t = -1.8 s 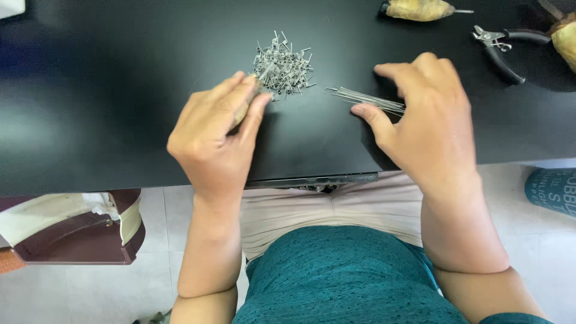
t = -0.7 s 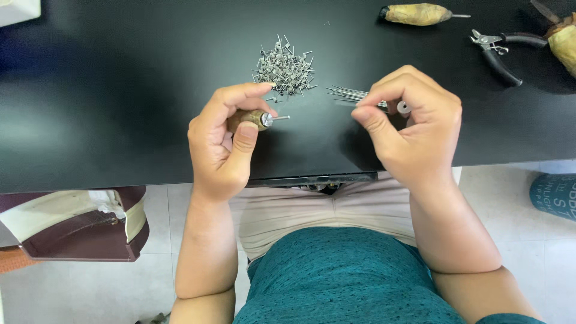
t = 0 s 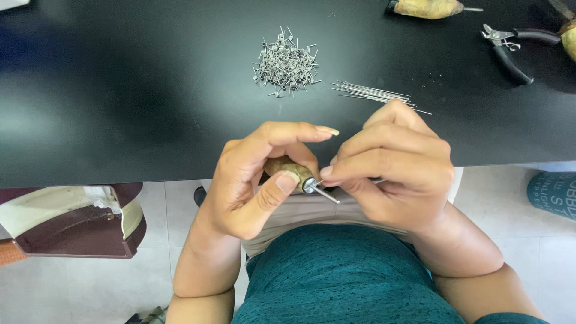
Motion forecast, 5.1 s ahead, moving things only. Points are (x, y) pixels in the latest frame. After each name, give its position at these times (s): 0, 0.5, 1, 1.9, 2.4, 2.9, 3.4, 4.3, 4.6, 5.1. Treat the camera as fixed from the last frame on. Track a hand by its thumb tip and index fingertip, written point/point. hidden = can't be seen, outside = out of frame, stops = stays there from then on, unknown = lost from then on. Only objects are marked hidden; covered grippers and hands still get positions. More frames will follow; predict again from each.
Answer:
wooden-handled mandrel tool: (295, 175) (298, 181) (283, 159) (311, 172) (312, 175) (318, 170) (318, 164) (311, 154) (291, 138) (250, 102)
black-tipped winding tool: hidden hidden (355, 139) (334, 167) (347, 163) (346, 162) (346, 156) (349, 145) (344, 127) hidden
thin metal wire: (320, 182) (313, 147) (305, 108) hidden hidden hidden hidden (328, 143) (315, 127) hidden
left hand: (295, 175)/(323, 135) (300, 183)/(326, 143) (278, 156)/(300, 138) (307, 176)/(323, 153) (300, 160)/(333, 150) (298, 147)/(335, 145) (291, 146)/(330, 138) (312, 146)/(305, 162) (298, 140)/(285, 125) (267, 88)/(256, 81)
right hand: (332, 171)/(325, 177) (341, 161)/(320, 182) (354, 151)/(352, 125) (337, 172)/(338, 166) (365, 165)/(368, 177) (368, 153)/(373, 180) (366, 139)/(376, 172) (355, 148)/(351, 152) (344, 128)/(322, 106) (365, 88)/(372, 95)

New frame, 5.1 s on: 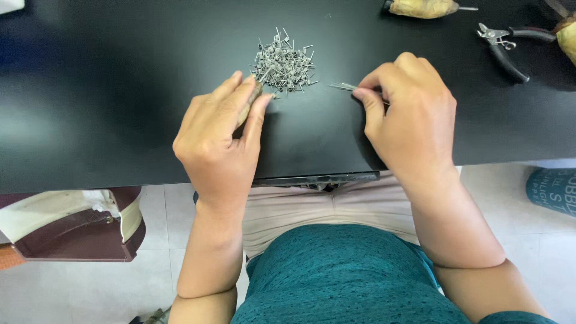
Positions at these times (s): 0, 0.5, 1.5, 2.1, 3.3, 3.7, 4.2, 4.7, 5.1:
wooden-handled mandrel tool: (247, 104) (255, 132) (299, 183) (289, 158) (305, 160) (304, 161) (303, 154) (299, 147) (282, 134)
black-tipped winding tool: hidden hidden hidden (344, 142) (337, 154) (334, 151) (335, 144) (338, 138) (357, 114)
thin metal wire: hidden (358, 81) hidden (302, 111) (315, 132) (319, 171) (318, 162) (318, 148) (306, 122)
left hand: (264, 89)/(252, 83) (263, 129)/(268, 99) (305, 189)/(325, 147) (281, 155)/(304, 136) (300, 164)/(295, 159) (299, 154)/(316, 142) (294, 147)/(311, 140) (299, 146)/(300, 137) (291, 127)/(282, 109)
right hand: (362, 88)/(369, 95) (367, 76)/(374, 87) (339, 176)/(325, 190) (346, 139)/(348, 143) (344, 162)/(341, 140) (348, 142)/(345, 143) (353, 129)/(338, 133) (332, 140)/(331, 130) (355, 117)/(338, 104)

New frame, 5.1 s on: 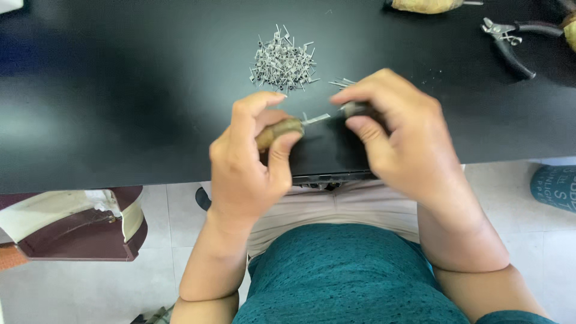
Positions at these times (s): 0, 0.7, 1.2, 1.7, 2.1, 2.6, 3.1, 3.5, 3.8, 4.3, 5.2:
wooden-handled mandrel tool: (281, 131) (254, 118) (304, 171) (305, 182) (300, 166) (297, 157) (308, 166) (311, 165) (309, 160) (308, 157) (299, 148)
black-tipped winding tool: (357, 111) hidden hidden hidden (389, 132) (348, 145) (339, 159) (345, 152) (342, 153) (341, 152) (341, 139)
thin metal wire: hidden hidden (336, 171) (327, 153) (321, 138) (312, 118) (331, 196) (322, 175) (318, 127) (318, 133) (321, 149)
left hand: (290, 124)/(280, 106) (260, 114)/(264, 82) (300, 177)/(326, 136) (310, 187)/(332, 146) (301, 166)/(325, 144) (292, 152)/(313, 135) (305, 171)/(314, 153) (298, 143)/(330, 137) (304, 167)/(301, 159) (298, 156)/(298, 159) (302, 148)/(302, 139)
right hand: (356, 114)/(339, 101) (375, 75)/(381, 94) (347, 162)/(344, 164) (345, 175)/(331, 186) (367, 144)/(363, 119) (360, 130)/(346, 140) (328, 169)/(343, 158) (346, 167)/(337, 139) (356, 163)/(345, 139) (353, 160)/(343, 141) (338, 144)/(340, 130)

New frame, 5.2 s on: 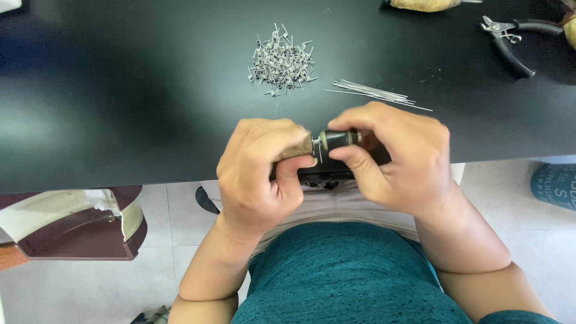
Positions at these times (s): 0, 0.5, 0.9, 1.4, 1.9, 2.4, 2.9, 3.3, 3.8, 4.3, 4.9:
wooden-handled mandrel tool: (297, 148) (280, 129) (248, 105) (282, 146) (302, 176) (302, 180) (290, 155) (294, 156) (308, 166) (311, 166) (308, 160)
black-tipped winding tool: (338, 140) (365, 109) hidden hidden hidden hidden (372, 130) (342, 148) (336, 161) (344, 154) (336, 147)
thin metal wire: (319, 149) (304, 115) hidden hidden hidden hidden hidden hidden hidden hidden hidden
thin metal wire: hidden hidden hidden hidden (323, 185) (321, 152) (320, 115) (310, 115) (328, 196) (322, 179) (318, 164)
left hand: (300, 149)/(300, 139) (294, 126)/(276, 104) (260, 99)/(245, 87) (286, 147)/(296, 111) (304, 177)/(332, 135) (308, 186)/(330, 144) (291, 149)/(312, 135) (292, 153)/(311, 134) (307, 174)/(320, 141) (301, 145)/(328, 142) (294, 134)/(323, 134)
right hand: (336, 144)/(338, 131) (367, 116)/(344, 102) (369, 90)/(369, 96) (368, 88)/(372, 98) (330, 170)/(329, 181) (335, 173)/(327, 182) (364, 143)/(358, 123) (349, 136)/(340, 140) (348, 170)/(347, 157) (343, 175)/(334, 128) (342, 142)/(348, 141)

